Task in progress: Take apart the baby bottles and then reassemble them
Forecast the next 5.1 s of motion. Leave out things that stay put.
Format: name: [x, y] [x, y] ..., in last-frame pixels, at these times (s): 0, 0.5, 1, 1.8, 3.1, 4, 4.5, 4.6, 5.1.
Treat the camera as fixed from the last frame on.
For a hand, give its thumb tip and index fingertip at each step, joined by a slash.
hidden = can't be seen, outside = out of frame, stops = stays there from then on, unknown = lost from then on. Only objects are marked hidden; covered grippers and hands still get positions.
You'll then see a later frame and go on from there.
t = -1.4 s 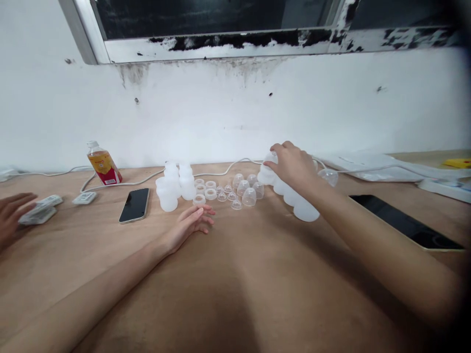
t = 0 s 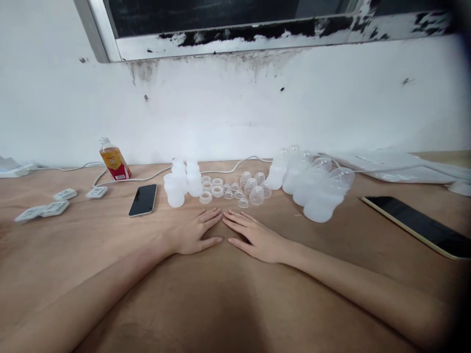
translucent screw ring: [206, 198] [206, 198] [206, 198] [210, 201] [214, 207] [219, 208] [224, 211] stops
clear silicone nipple: [243, 202] [243, 202] [243, 202] [242, 201] [237, 201] [222, 206] [225, 211] stops
right hand: [231, 241]/[222, 218] [231, 242]/[221, 219] [231, 242]/[222, 219] [241, 206]/[240, 191] [239, 205]/[236, 194] [228, 215]/[220, 212] [224, 212]/[222, 203] [225, 211]/[220, 205] [229, 210]/[224, 209]

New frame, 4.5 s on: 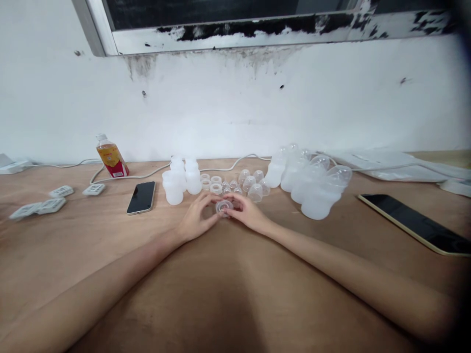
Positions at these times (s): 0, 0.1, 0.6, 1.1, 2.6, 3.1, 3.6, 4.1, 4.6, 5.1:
left hand: [222, 213]/[225, 202] [220, 208]/[222, 202] [220, 209]/[222, 206] [223, 210]/[220, 207] [221, 213]/[217, 212] [221, 210]/[220, 210] [221, 203]/[222, 205] [222, 204]/[221, 207] [222, 206]/[220, 210] [223, 210]/[219, 212]

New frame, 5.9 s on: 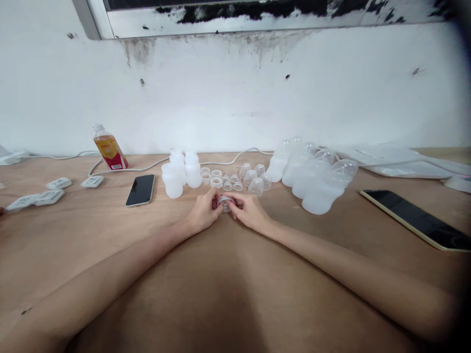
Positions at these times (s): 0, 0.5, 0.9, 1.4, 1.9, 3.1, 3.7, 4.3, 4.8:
translucent screw ring: [225, 203] [226, 201] [230, 193] [234, 191] [237, 187] [232, 198] [231, 195] [234, 197] [234, 199]
clear silicone nipple: [225, 205] [226, 204] [231, 193] [235, 190] [240, 186] hidden [238, 193] hidden hidden
frosted baby bottle body: [173, 181] [173, 181] [173, 181] [207, 193] [213, 195] [213, 200] [207, 205] [215, 199] [218, 199]
left hand: [222, 204]/[220, 203] [223, 205]/[221, 199] [181, 168]/[154, 153] [214, 200]/[206, 186] [219, 204]/[216, 184] [218, 211]/[219, 188] [214, 195]/[213, 207] [219, 209]/[220, 188] [217, 208]/[221, 191]
right hand: [228, 202]/[219, 195] [229, 205]/[218, 195] [230, 192]/[225, 184] [238, 184]/[234, 184] [240, 185]/[243, 179] [232, 192]/[232, 198] [232, 206]/[223, 188] [232, 191]/[226, 190] [231, 188]/[236, 207]

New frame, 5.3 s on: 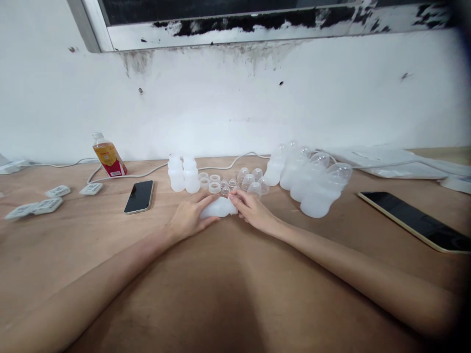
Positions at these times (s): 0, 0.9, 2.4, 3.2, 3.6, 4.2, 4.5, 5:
translucent screw ring: [233, 205] [217, 189] [224, 196] [229, 200] [246, 183] [292, 169] [288, 166] [285, 162]
clear silicone nipple: hidden [222, 186] [232, 193] [237, 196] [252, 175] hidden hidden hidden
frosted baby bottle body: [216, 208] [204, 198] [209, 203] [206, 214] [234, 201] [284, 187] [280, 183] [279, 181]
clear dome cap: [255, 190] [251, 188] [236, 192] [237, 196] [252, 175] [269, 164] [277, 160] [288, 153]
left hand: [219, 217]/[220, 197] [210, 204]/[204, 189] [213, 209]/[210, 191] [214, 202]/[220, 213] [217, 199]/[219, 197] [221, 204]/[221, 201] [223, 206]/[221, 202] [223, 210]/[222, 205]
right hand: [229, 197]/[229, 203] [250, 188]/[259, 183] [242, 189]/[238, 190] [239, 199]/[232, 195] [250, 180]/[254, 180] [288, 165]/[297, 170] [288, 163]/[298, 165] [277, 161]/[290, 151]

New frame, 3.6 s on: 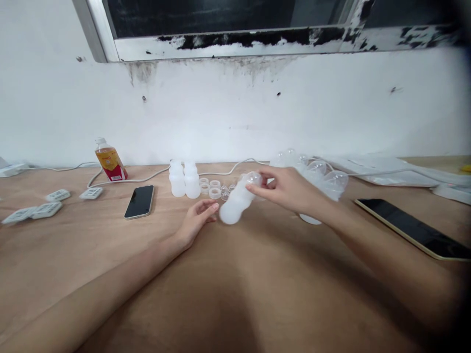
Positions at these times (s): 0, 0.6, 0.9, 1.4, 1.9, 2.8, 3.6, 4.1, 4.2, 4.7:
translucent screw ring: [247, 189] [290, 176] [287, 173] stops
frosted baby bottle body: [235, 207] [283, 193] [279, 190] stops
clear dome cap: [252, 181] [269, 171] [276, 167] [287, 160] stops
translucent screw ring: [215, 193] [215, 193] [215, 193] [215, 193] [215, 193] [215, 193] [213, 212] [211, 208] stops
clear silicone nipple: [225, 195] [225, 195] [225, 195] [225, 195] [225, 195] [225, 195] [225, 205] [225, 210] [225, 211] [235, 199]
left hand: [217, 205]/[219, 202] [222, 210]/[221, 207] [224, 212]/[222, 207] [224, 216]/[223, 210] [218, 238]/[221, 210] [217, 238]/[220, 211] [216, 217]/[217, 208] [213, 216]/[213, 200] stops
right hand: [250, 187]/[254, 186] [287, 172]/[295, 177] [287, 170]/[295, 172] [276, 168]/[288, 158] [225, 237]/[218, 215] [225, 237]/[218, 215] [227, 200]/[225, 202] [229, 215]/[226, 207] [230, 215]/[225, 208] [234, 203]/[234, 193]

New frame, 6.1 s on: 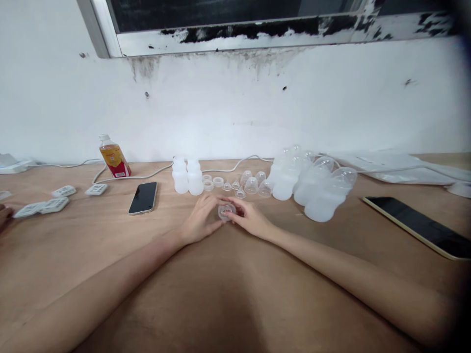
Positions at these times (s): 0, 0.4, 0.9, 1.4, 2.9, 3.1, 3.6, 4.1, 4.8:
left hand: [226, 222]/[229, 205] [222, 211]/[222, 205] [224, 212]/[224, 209] [223, 211]/[224, 209] [219, 215]/[220, 213] [218, 214]/[220, 212] [223, 209]/[226, 207] stops
right hand: [226, 212]/[221, 200] [227, 210]/[219, 204] [227, 211]/[221, 209] [228, 209]/[220, 208] [228, 215]/[217, 212] [227, 214]/[218, 212] [228, 207]/[221, 206] [228, 207]/[225, 211] [226, 208]/[224, 211]

